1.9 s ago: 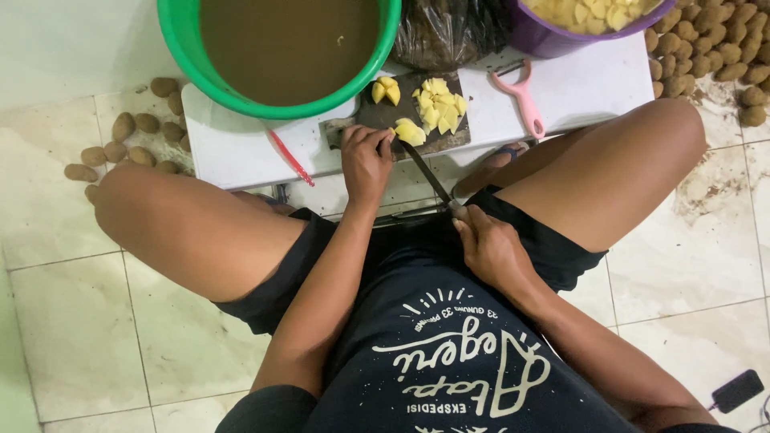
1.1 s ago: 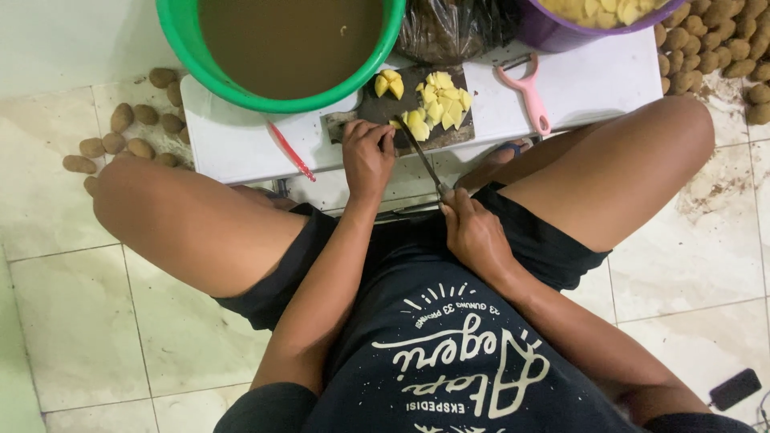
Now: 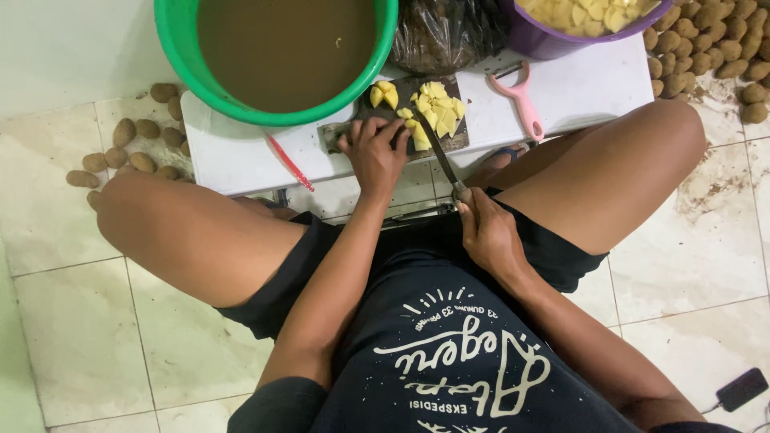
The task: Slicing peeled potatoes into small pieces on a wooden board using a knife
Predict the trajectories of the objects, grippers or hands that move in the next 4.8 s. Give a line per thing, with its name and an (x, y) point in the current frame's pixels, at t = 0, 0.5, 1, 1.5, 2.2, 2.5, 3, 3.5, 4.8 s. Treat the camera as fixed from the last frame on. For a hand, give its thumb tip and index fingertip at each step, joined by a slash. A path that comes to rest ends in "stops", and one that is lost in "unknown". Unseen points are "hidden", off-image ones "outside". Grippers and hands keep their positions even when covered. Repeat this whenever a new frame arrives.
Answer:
kitchen knife: (440, 154) (439, 160) (437, 139) (427, 134) (417, 134) (417, 134) (413, 141) (418, 135) (410, 145)
peeled potato chunk: (375, 95) (384, 96) (387, 114) (385, 126) (391, 134) (390, 128) (390, 124) (391, 121) (390, 116)
small bunch of potato slices: (419, 133) (432, 126) hidden hidden hidden hidden hidden hidden hidden
left hand: (407, 131)/(401, 125) (395, 111)/(378, 87) (382, 122)/(385, 108) (386, 135)/(381, 116) (398, 142)/(384, 126) (388, 132)/(385, 121) (383, 126)/(384, 117) (385, 127)/(377, 110) (387, 122)/(387, 118)
right hand: (459, 203)/(469, 183) (454, 202)/(464, 182) (462, 186)/(461, 173) (444, 178)/(452, 168) (440, 181)/(446, 172) (440, 179)/(446, 170) (438, 184)/(441, 179) (442, 182)/(447, 178) (428, 190)/(432, 181)

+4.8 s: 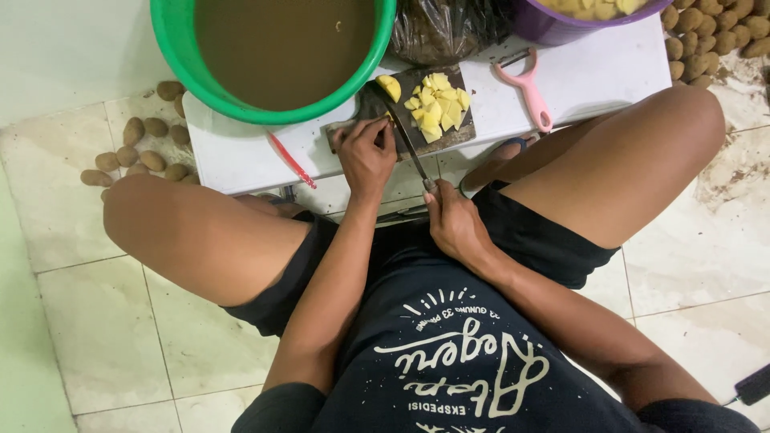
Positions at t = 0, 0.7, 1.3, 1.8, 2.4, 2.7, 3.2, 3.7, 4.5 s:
kitchen knife: (409, 148) (409, 150) (419, 159) (410, 152) (428, 167) (418, 166) (410, 154) (416, 163) (416, 161)
right hand: (428, 193)/(433, 183) (425, 190)/(432, 178) (436, 205)/(439, 192) (426, 193)/(432, 179) (443, 208)/(450, 199) (434, 204)/(440, 191) (425, 194)/(435, 180) (433, 206)/(438, 190) (430, 205)/(437, 190)

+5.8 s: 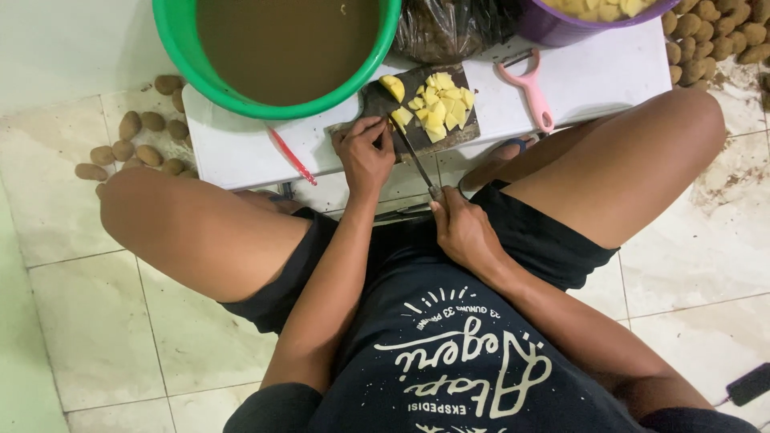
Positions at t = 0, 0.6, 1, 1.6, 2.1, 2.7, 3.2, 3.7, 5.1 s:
kitchen knife: (416, 161) (412, 154) (424, 161) (418, 160) (419, 161) (412, 156) (433, 176) (428, 167) (418, 162)
right hand: (434, 204)/(440, 191) (427, 196)/(438, 179) (436, 206)/(448, 193) (434, 203)/(442, 187) (435, 202)/(443, 185) (426, 196)/(439, 177) (451, 217)/(460, 208) (447, 213)/(455, 196) (438, 206)/(443, 194)

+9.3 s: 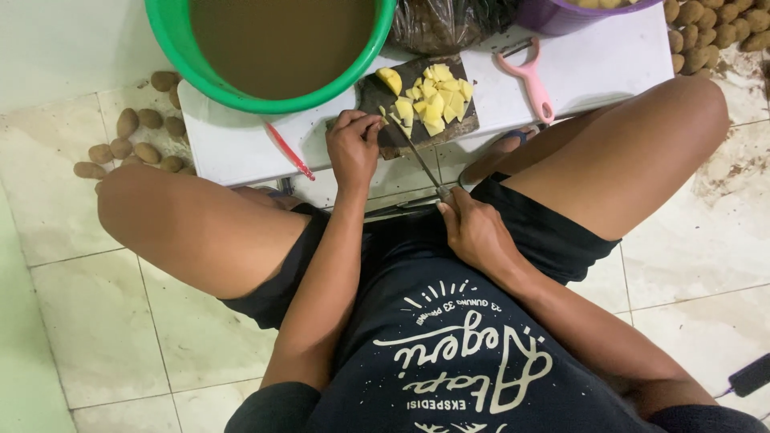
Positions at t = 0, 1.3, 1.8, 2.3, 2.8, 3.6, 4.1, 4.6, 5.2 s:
kitchen knife: (420, 160) (422, 164) (411, 159) (423, 167) (411, 163) (444, 162) (436, 156) (491, 144) (505, 143)
peeled potato chunk: (381, 121) (379, 119) (378, 118) (377, 120) (376, 122) (395, 114) hidden hidden hidden
left hand: (379, 122)/(378, 116) (379, 120)/(378, 115) (373, 123)/(374, 116) (380, 125)/(377, 120) (373, 125)/(374, 121) (391, 120)/(399, 108) (373, 118)/(385, 107) (461, 133)/(467, 115) (412, 115)/(404, 83)
right hand: (442, 209)/(449, 195) (440, 210)/(447, 196) (431, 205)/(439, 186) (444, 212)/(452, 198) (433, 205)/(438, 192) (457, 205)/(468, 187) (450, 202)/(457, 189) (517, 189)/(522, 161) (535, 199)/(542, 164)

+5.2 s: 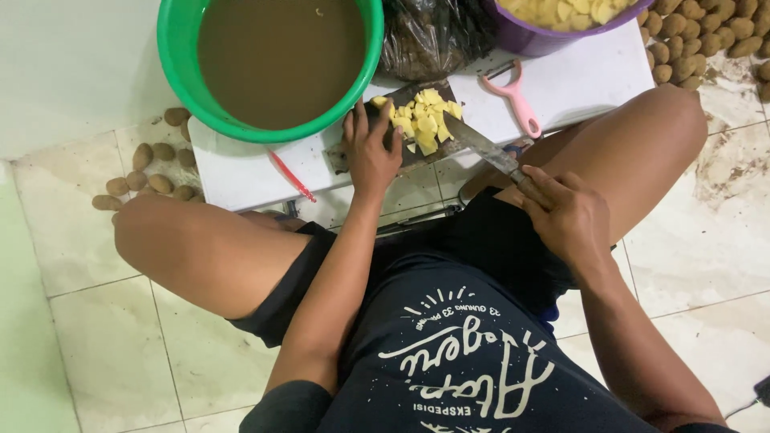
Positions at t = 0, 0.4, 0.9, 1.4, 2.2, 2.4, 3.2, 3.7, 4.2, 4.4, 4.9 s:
kitchen knife: (488, 152) (489, 150) (473, 139) (438, 153) (410, 166) (407, 167) (406, 162) (414, 172) (414, 172) (410, 170) (407, 164)
peeled potato wedge: (390, 111) (385, 115) (384, 121) (375, 140) (380, 141) (377, 141) (379, 138) (383, 139) (380, 140) (378, 140) (378, 133)
left hand: (401, 130)/(391, 101) (395, 132)/(383, 119) (391, 127)/(383, 118) (378, 146)/(379, 119) (375, 144)/(372, 139) (376, 144)/(374, 142) (377, 138)/(378, 135) (380, 139)/(382, 134) (378, 148)/(377, 138) (376, 143)/(376, 135) (377, 139)/(377, 132)
right hand: (521, 204)/(525, 170) (515, 202)/(520, 167) (493, 193)/(499, 175) (461, 203)/(466, 184) (431, 203)/(439, 186) (432, 205)/(438, 185) (426, 194)/(433, 175) (435, 213)/(448, 194) (433, 212)/(443, 190) (433, 208)/(440, 185) (426, 202)/(435, 181)

